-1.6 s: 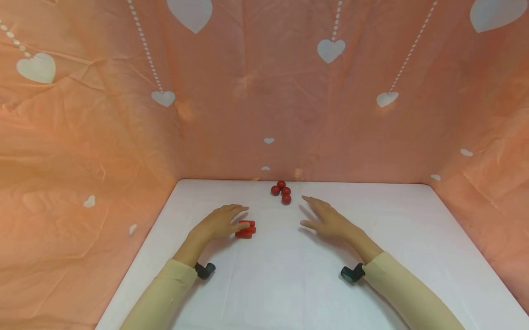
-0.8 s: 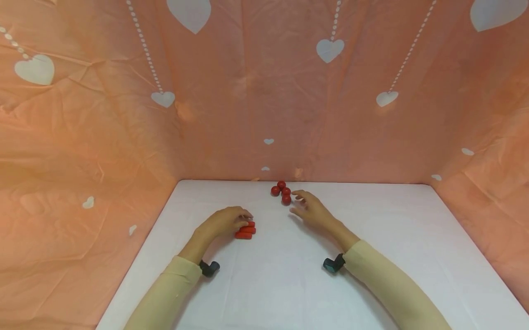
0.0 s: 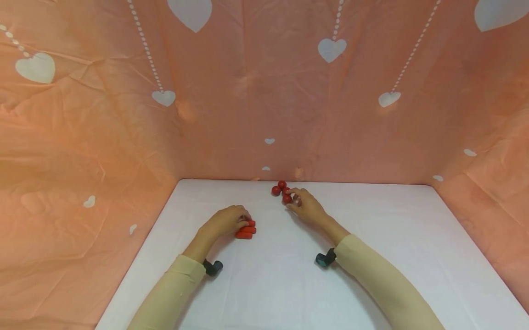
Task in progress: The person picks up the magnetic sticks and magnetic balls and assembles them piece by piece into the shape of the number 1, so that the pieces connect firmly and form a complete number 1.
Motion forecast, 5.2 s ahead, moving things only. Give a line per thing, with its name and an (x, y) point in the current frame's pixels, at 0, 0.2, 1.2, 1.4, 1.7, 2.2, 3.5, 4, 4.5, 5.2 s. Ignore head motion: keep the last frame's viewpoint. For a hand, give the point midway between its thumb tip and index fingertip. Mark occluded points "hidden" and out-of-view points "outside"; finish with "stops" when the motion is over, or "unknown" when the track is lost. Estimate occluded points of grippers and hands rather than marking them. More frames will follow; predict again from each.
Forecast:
red magnetic ball: (287, 199) (287, 199) (289, 204) (290, 205) (294, 209) (296, 213) stops
red magnetic ball: (287, 191) (287, 191) (287, 191) (287, 191) (287, 191) (287, 191) (287, 191) (287, 191) (266, 202) (254, 203)
red magnetic stick: (250, 223) (250, 222) (262, 216) (266, 217) (273, 218) (278, 220) (282, 223) stops
left hand: (245, 225) (245, 225) (260, 220) (265, 220) (271, 221) (276, 224) (280, 226) (278, 223) (262, 209) (249, 203)
right hand: (284, 200) (284, 201) (285, 205) (286, 207) (291, 209) (293, 214) stops

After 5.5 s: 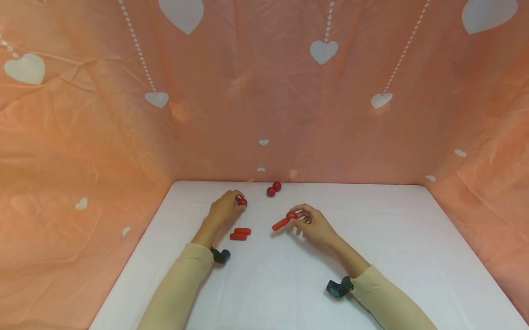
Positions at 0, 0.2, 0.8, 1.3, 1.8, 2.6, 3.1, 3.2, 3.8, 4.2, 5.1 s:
red magnetic ball: (291, 216) (291, 216) (293, 216) (292, 215) (294, 213) (297, 208) (298, 208) (298, 208) (296, 209) (297, 212) (293, 217)
red magnetic ball: (242, 203) (242, 203) (240, 205) (245, 207) (256, 210) (265, 217) (269, 218) (269, 219) (270, 221) (273, 224) (270, 228)
red magnetic stick: (280, 225) (280, 224) (281, 224) (282, 223) (282, 220) (284, 214) (285, 213) (285, 213) (284, 216) (285, 219) (282, 224)
left hand: (241, 204) (239, 203) (238, 205) (243, 208) (253, 211) (264, 218) (266, 221) (267, 221) (269, 225) (272, 228) (271, 230)
right hand: (287, 218) (287, 217) (288, 218) (289, 217) (290, 215) (293, 209) (293, 209) (293, 209) (292, 211) (294, 212) (287, 221)

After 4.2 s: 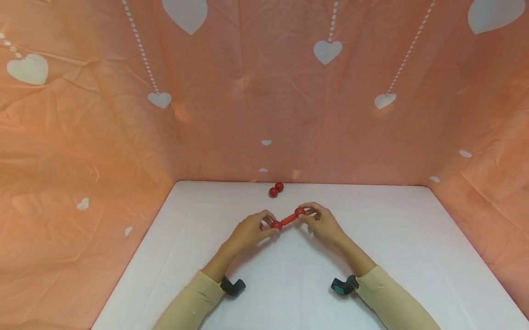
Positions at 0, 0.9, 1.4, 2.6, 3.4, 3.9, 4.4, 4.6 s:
red magnetic ball: (276, 225) (274, 229) (276, 230) (284, 229) stops
left hand: (274, 228) (273, 230) (275, 232) (273, 225) (266, 204) (268, 196) (271, 192) (272, 192)
right hand: (296, 213) (289, 222) (282, 230) stops

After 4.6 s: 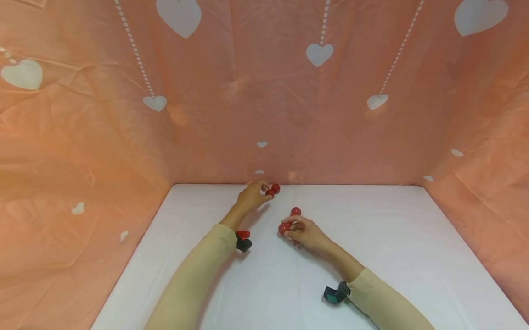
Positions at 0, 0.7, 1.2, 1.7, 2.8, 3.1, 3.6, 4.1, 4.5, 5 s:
red magnetic stick: (243, 234) (243, 234) (243, 234) (243, 234) (243, 234) (243, 234) (243, 233) (246, 227) (254, 227) (263, 230)
left hand: (268, 193) (265, 194) (260, 200) (257, 213) (244, 234) (243, 235) (243, 234) (245, 229) (254, 229) (261, 232)

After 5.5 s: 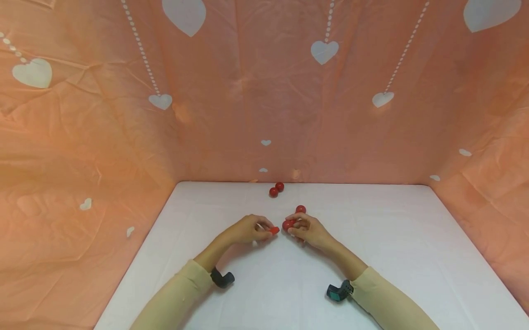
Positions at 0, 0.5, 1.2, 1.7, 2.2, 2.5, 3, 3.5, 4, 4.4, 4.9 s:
red magnetic stick: (272, 230) (276, 235) (281, 237) stops
left hand: (269, 235) (275, 239) (279, 239) (279, 238) (279, 237) (276, 233) (270, 216) (267, 204) (267, 195) (270, 193) (272, 193)

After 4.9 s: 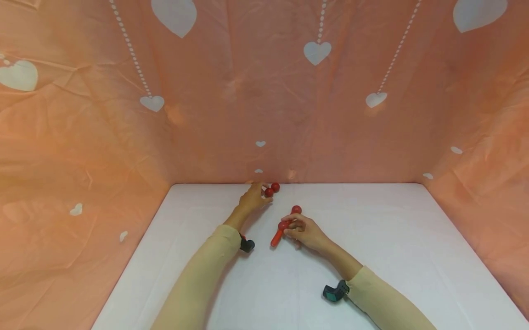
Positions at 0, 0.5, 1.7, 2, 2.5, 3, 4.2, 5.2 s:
red magnetic ball: (269, 192) (267, 192) (264, 193) (262, 194) (259, 196) (261, 206) (257, 240) (267, 252)
red magnetic ball: (275, 187) (275, 187) (271, 190) (270, 191) (265, 194) (260, 198) (240, 206) (240, 206)
left hand: (268, 194) (265, 194) (261, 194) (259, 194) (256, 193) (258, 207) (253, 242) (263, 254)

